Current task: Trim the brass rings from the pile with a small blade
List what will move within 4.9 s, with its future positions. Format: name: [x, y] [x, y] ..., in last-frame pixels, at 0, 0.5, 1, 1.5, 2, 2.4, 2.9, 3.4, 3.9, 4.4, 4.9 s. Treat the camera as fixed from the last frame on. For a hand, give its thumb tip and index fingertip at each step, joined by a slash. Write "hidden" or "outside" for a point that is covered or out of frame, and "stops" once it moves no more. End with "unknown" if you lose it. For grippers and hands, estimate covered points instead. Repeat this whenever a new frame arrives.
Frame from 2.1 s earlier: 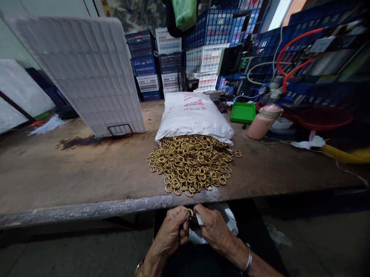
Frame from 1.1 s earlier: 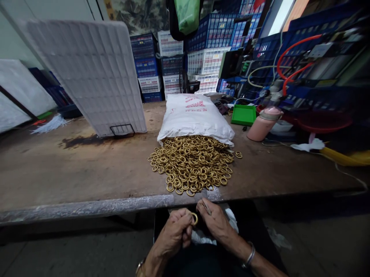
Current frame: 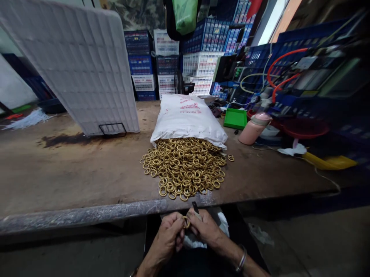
small blade with white handle: [197, 212] [197, 215] [198, 211] [194, 219] [192, 221] [191, 222] [190, 223] [189, 224] [199, 222] [197, 224] [196, 216]
brass ring: [186, 222] [182, 214] [186, 213] [188, 213] [187, 213] [186, 214] [184, 217] [184, 224] [183, 228] [185, 227] [185, 221]
left hand: [184, 217]/[183, 228] [183, 209]/[181, 218] [187, 208]/[184, 218] [188, 208]/[186, 217] [187, 208]/[184, 216] [186, 211]/[184, 218] [185, 215]/[182, 222] [188, 224]/[185, 229] [184, 223]/[182, 230] [186, 223]/[184, 232] [184, 216]/[182, 225]
right hand: [188, 213]/[192, 227] [185, 214]/[188, 223] [188, 210]/[192, 221] [196, 221]/[192, 223] [201, 225]/[192, 223] [201, 227]/[193, 224] [200, 228]/[191, 223] [198, 227]/[191, 226] [191, 220]/[192, 228] [189, 223]/[193, 235] [188, 214]/[193, 226]

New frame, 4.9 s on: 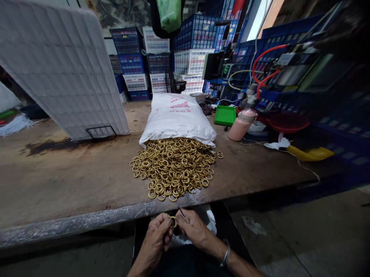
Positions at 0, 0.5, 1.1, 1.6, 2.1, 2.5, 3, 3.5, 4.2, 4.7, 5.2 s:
small blade with white handle: [184, 216] [189, 213] [193, 214] [195, 215] [193, 214] [184, 201] [182, 186] [180, 183] [186, 178] [192, 177] [188, 180]
brass ring: [173, 222] [178, 218] [181, 222] hidden hidden hidden hidden hidden hidden hidden hidden
left hand: [171, 217]/[170, 226] [176, 214]/[177, 221] [180, 218]/[180, 225] [181, 213]/[179, 218] [162, 208]/[158, 199] [161, 194]/[158, 183] [157, 185]/[158, 176] [164, 201]/[166, 195] [166, 194]/[167, 192] [173, 187]/[176, 176] [175, 190]/[180, 188]
right hand: [176, 215]/[181, 227] [180, 211]/[186, 223] [185, 211]/[189, 221] [188, 212]/[189, 220] [186, 210]/[188, 216] [180, 200]/[178, 205] [176, 185]/[173, 188] [184, 185]/[179, 178] [186, 179]/[184, 180] [184, 178]/[184, 182] [179, 183]/[182, 189]

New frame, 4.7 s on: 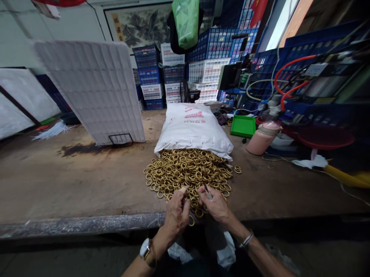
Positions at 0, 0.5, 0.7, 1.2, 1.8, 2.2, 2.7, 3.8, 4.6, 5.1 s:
small blade with white handle: [207, 192] [204, 195] [203, 196] [202, 203] [194, 211] [194, 210] [196, 220] [200, 215] [200, 212] [196, 217]
brass ring: hidden [191, 201] [191, 203] [189, 205] [187, 207] [187, 207] [166, 206] hidden hidden hidden
left hand: [187, 200]/[190, 189] [189, 204]/[194, 203] [189, 205]/[193, 205] [191, 206]/[192, 213] [189, 206]/[190, 213] [192, 208]/[191, 216] [164, 203]/[165, 206] [192, 215]/[189, 225] [188, 215]/[192, 223] [186, 211]/[188, 220]
right hand: [199, 192]/[199, 196] [194, 197]/[196, 204] [193, 197]/[195, 205] [191, 201]/[194, 207] [202, 217]/[193, 213] [204, 212]/[196, 209] [200, 221]/[196, 219] [194, 213]/[194, 219] [192, 209]/[194, 219] [195, 219]/[193, 223]

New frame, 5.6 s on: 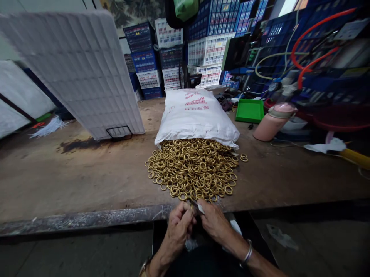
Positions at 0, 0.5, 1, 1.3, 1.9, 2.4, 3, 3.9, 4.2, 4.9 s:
small blade with white handle: [198, 206] [203, 206] [187, 200] [187, 200] [191, 203] [193, 205] [194, 207] [197, 201] [198, 200] [194, 207]
brass ring: [191, 205] [187, 215] [173, 255] [174, 247] hidden hidden hidden hidden hidden hidden
left hand: [193, 208]/[192, 218] [187, 213]/[193, 222] [183, 233]/[184, 234] [180, 225]/[182, 236] [184, 211]/[187, 215] [187, 208]/[188, 214] [185, 201]/[185, 208] [187, 203]/[189, 212] [188, 204]/[190, 214] [180, 204]/[182, 212]
right hand: [205, 215]/[198, 213] [200, 205]/[199, 210] [195, 204]/[191, 198] [195, 201]/[191, 198] [197, 206]/[192, 203] [192, 207]/[189, 207] [193, 208]/[192, 212] [190, 201]/[192, 209] [191, 201]/[192, 209] [189, 206]/[189, 213]

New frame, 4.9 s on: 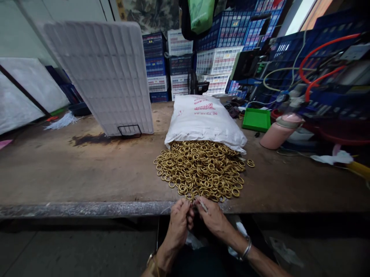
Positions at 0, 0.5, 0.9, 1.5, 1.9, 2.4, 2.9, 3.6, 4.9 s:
small blade with white handle: [202, 205] [202, 204] [199, 206] [199, 208] [200, 201] [192, 199] [200, 195] [207, 191] [199, 204]
brass ring: [193, 202] [192, 201] [193, 202] [193, 203] [197, 215] [179, 228] [185, 220] hidden hidden
brass ring: hidden hidden hidden hidden hidden hidden hidden [201, 203] [192, 201]
left hand: [190, 199]/[191, 208] [187, 199]/[191, 205] [190, 201]/[192, 208] [191, 203]/[191, 212] [194, 213]/[194, 225] [182, 208]/[184, 206] [189, 200]/[190, 207] [198, 206]/[201, 198] [192, 198]/[194, 207]
right hand: [197, 204]/[197, 210] [202, 207]/[196, 208] [205, 212]/[196, 208] [205, 215]/[196, 213] [210, 208]/[202, 205] [200, 203]/[194, 194] [203, 197]/[200, 195] [200, 198]/[202, 202] [204, 209]/[198, 209]

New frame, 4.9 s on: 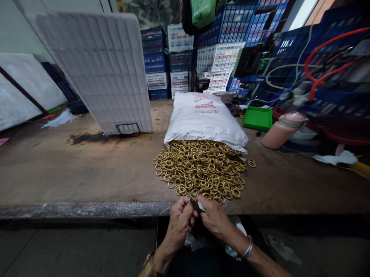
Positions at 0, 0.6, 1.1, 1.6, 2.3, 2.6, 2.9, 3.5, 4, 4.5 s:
small blade with white handle: [198, 205] [198, 201] [178, 192] [191, 185] [197, 193] [198, 196] [203, 196] [194, 206] [197, 203] [200, 214]
brass ring: [191, 202] [199, 217] [177, 230] [176, 216] hidden hidden hidden hidden hidden hidden
brass ring: hidden hidden hidden [188, 198] [187, 195] [190, 198] [192, 201] [188, 203] [191, 209] [191, 214]
left hand: [192, 200]/[193, 209] [196, 217]/[198, 226] [182, 213]/[185, 211] [179, 196]/[180, 199] [188, 197]/[189, 203] [191, 200]/[191, 207] [190, 200]/[191, 208] [191, 203]/[191, 209] [193, 210]/[192, 217] [195, 214]/[193, 221]
right hand: [203, 210]/[197, 210] [205, 206]/[199, 203] [186, 195]/[182, 189] [190, 187]/[189, 192] [189, 191]/[194, 202] [191, 194]/[196, 206] [196, 195]/[199, 205] [203, 211]/[195, 205] [205, 211]/[197, 206] [209, 219]/[201, 217]

